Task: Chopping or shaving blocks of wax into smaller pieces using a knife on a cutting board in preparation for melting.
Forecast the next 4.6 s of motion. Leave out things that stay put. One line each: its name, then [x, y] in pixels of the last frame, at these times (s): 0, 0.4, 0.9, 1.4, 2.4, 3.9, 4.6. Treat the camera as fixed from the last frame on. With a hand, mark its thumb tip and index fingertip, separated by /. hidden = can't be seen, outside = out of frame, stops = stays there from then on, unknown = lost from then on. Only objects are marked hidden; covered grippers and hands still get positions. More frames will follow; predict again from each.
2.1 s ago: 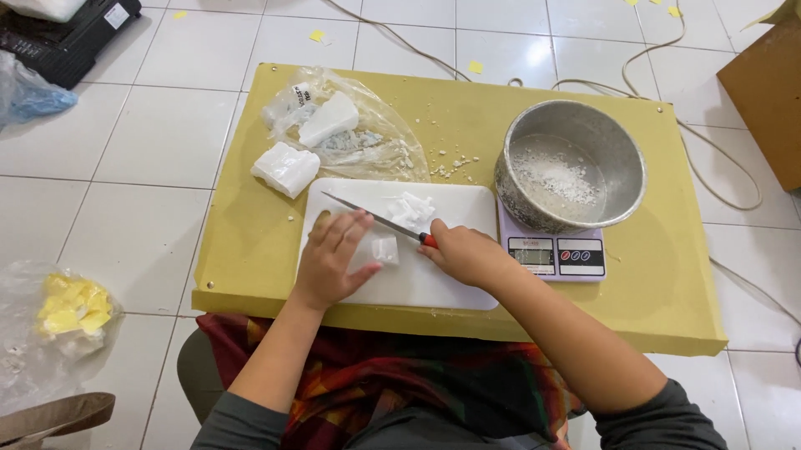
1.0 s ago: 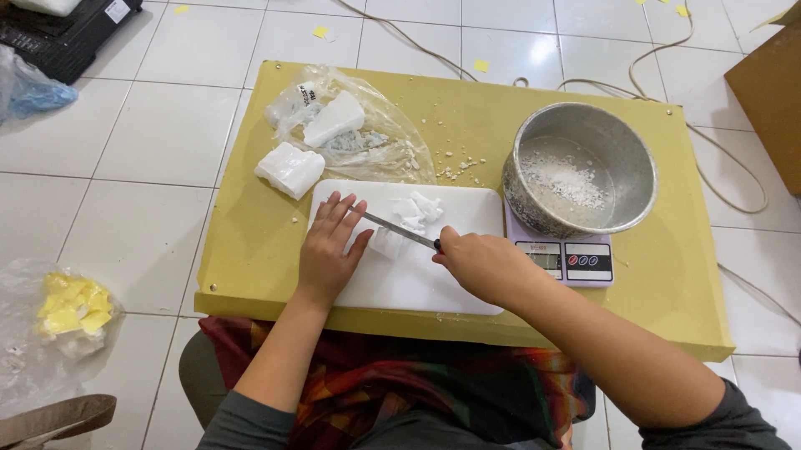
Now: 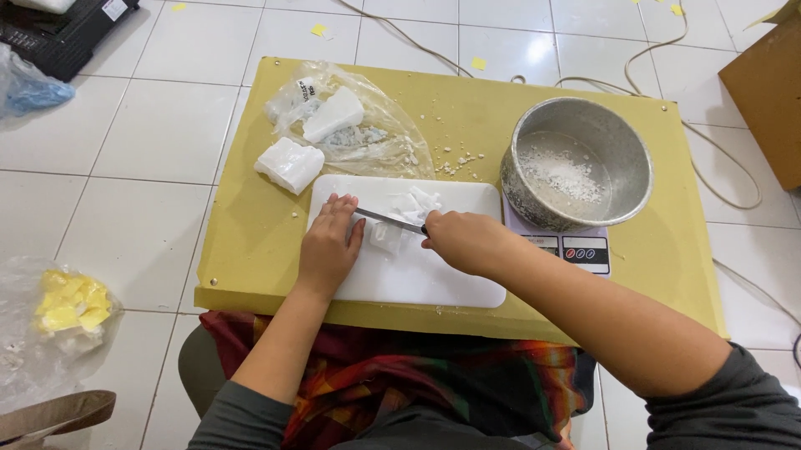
left hand: [363, 221]/[356, 203] [363, 223]/[353, 204] [359, 225]/[350, 205] [357, 225]/[349, 204] [353, 229]/[348, 204] [359, 227]/[367, 211] [356, 222]/[359, 223]
right hand: [431, 242]/[445, 239] [428, 244]/[443, 238] [425, 244]/[442, 238] [424, 243]/[441, 237] [424, 243]/[440, 239] [453, 241]/[470, 238] [454, 240]/[477, 233]

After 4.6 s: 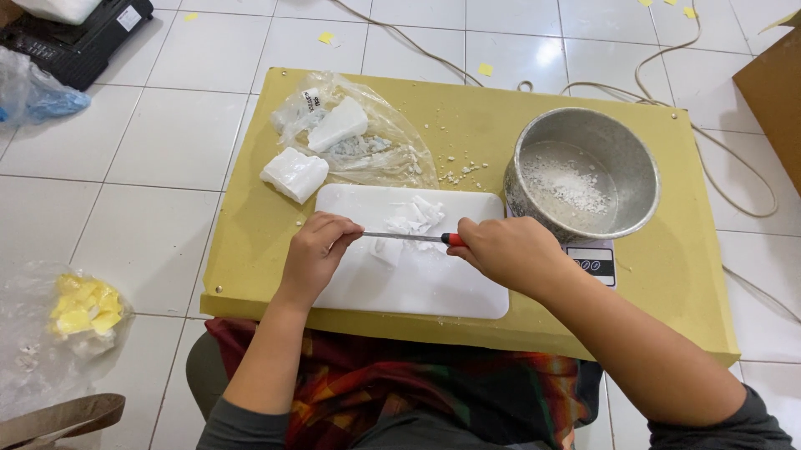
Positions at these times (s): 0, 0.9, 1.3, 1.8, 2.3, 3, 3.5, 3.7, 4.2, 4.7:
left hand: [358, 233]/[361, 234] [357, 233]/[357, 238] [354, 233]/[356, 237] [352, 231]/[352, 235] [351, 233]/[352, 235] [351, 233]/[352, 234] [363, 248]/[357, 224] [380, 263]/[384, 240] [374, 251]/[375, 229] [363, 232]/[364, 219]
right hand: [456, 253]/[479, 245] [442, 249]/[464, 237] [434, 247]/[456, 234] [431, 248]/[451, 235] [429, 248]/[450, 238] [432, 255]/[450, 248] [439, 257]/[455, 258] [449, 263]/[459, 264] [449, 268]/[465, 271] [447, 261]/[465, 261]

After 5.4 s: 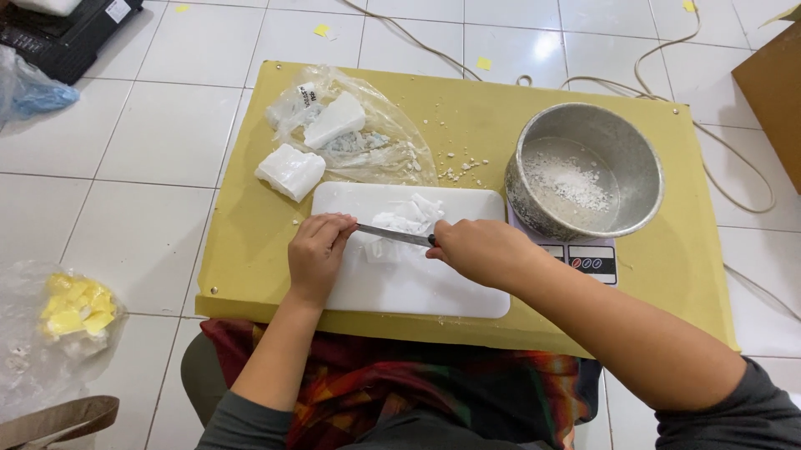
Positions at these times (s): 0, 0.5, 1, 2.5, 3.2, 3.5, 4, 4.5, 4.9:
knife with red and black handle: [403, 236] [401, 236] [402, 238] [443, 212] [463, 215] [454, 225] [435, 236] [433, 230] [422, 242]
small white wax block: [380, 249] [380, 249] [380, 249] [357, 177] [356, 144] stops
pile of chopped wax pieces: [413, 216] [413, 216] [413, 216] [413, 216] [413, 216] [410, 221] [399, 236] stops
left hand: [356, 227]/[355, 224] [352, 224]/[352, 224] [351, 226]/[349, 228] [358, 190]/[357, 165] [374, 232]/[372, 204] [381, 243]/[384, 219] [376, 252]/[385, 226] [347, 239]/[350, 226] [356, 222]/[353, 221]
right hand: [434, 253]/[455, 248] [430, 252]/[449, 245] [426, 254]/[445, 250] [466, 263]/[469, 264] [484, 257]/[492, 252] [479, 266]/[485, 256] [477, 274]/[478, 261] [486, 260]/[483, 240] [476, 265]/[471, 243]

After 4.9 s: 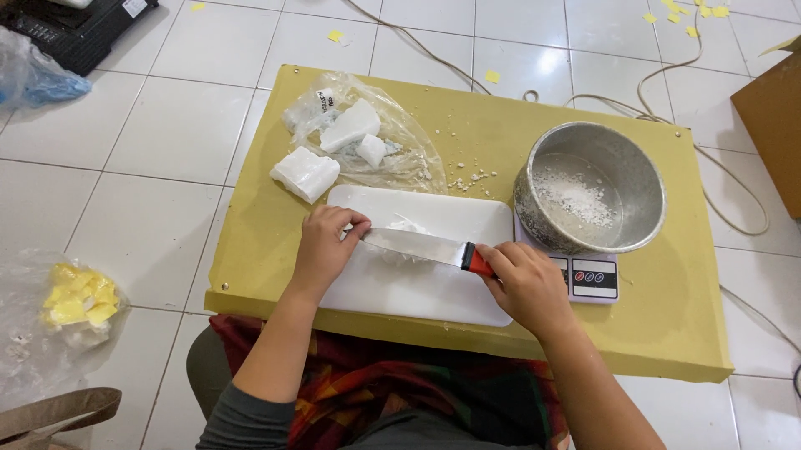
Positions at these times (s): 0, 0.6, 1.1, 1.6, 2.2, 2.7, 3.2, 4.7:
knife with red and black handle: [433, 249] [449, 242] [453, 242] [452, 242] [429, 238] [426, 237] [429, 235] [423, 228]
left hand: [370, 226]/[367, 226] [288, 236]/[289, 224] [357, 257]/[349, 233] [395, 259]/[393, 243] [367, 249]/[375, 226] [372, 250]/[374, 228] [368, 247]/[373, 222] [365, 240]/[367, 215]
right hand: [485, 273]/[481, 252] [495, 278]/[492, 257] [493, 278]/[492, 256] [491, 276]/[489, 257] [469, 252]/[476, 244] [459, 249]/[473, 247] [461, 250]/[477, 244] [454, 243]/[472, 241]

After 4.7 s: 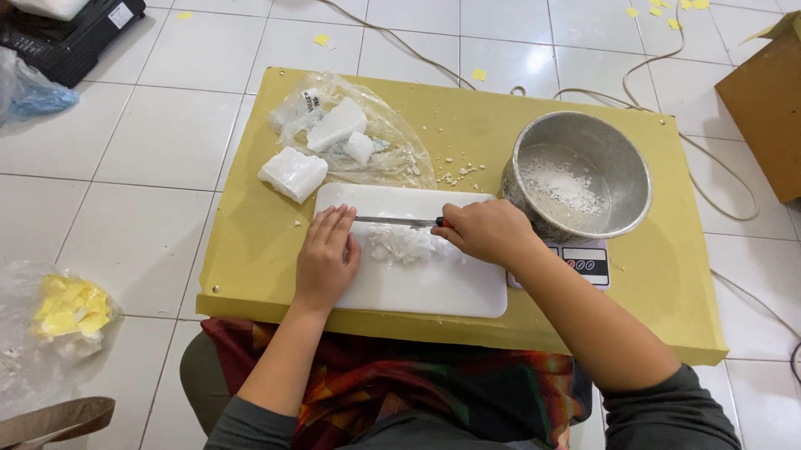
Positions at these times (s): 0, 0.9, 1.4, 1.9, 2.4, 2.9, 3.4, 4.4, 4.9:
knife with red and black handle: [411, 221] [411, 225] [410, 217] [408, 218] [409, 218] [408, 222] [403, 214] [418, 233] [426, 230]
left hand: [353, 236]/[354, 211] [357, 234]/[357, 216] [355, 234]/[357, 210] [355, 235]/[356, 210] [355, 235]/[355, 210] [354, 235]/[353, 211] [351, 235]/[350, 208] [350, 235]/[351, 208] [391, 250]/[386, 230]
right hand: [441, 234]/[460, 232] [439, 236]/[458, 238] [441, 229]/[462, 225] [436, 228]/[456, 227] [436, 230]/[456, 231] [433, 233]/[452, 231] [431, 220]/[444, 218] [441, 254]/[458, 257] [449, 252]/[465, 259]

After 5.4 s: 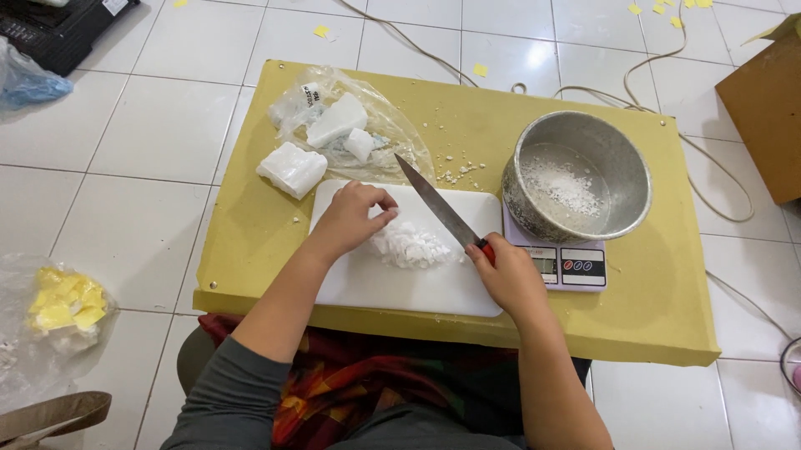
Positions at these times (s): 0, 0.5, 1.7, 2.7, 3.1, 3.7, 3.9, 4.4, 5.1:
knife with red and black handle: [453, 221] [420, 258] [409, 243] [414, 245] [411, 246] [408, 240] stops
left hand: [394, 217]/[394, 210] [356, 258]/[350, 250] [362, 239]/[363, 221] [354, 242]/[356, 225] [356, 243]/[358, 230] [352, 241]/[353, 229] stops
right hand: [472, 249]/[481, 256] [453, 277]/[460, 278] [442, 260]/[456, 262] [453, 264]/[474, 261] [450, 262]/[469, 260] [445, 258]/[465, 250] [443, 257]/[464, 251] [444, 249]/[463, 240] [440, 252]/[458, 245]

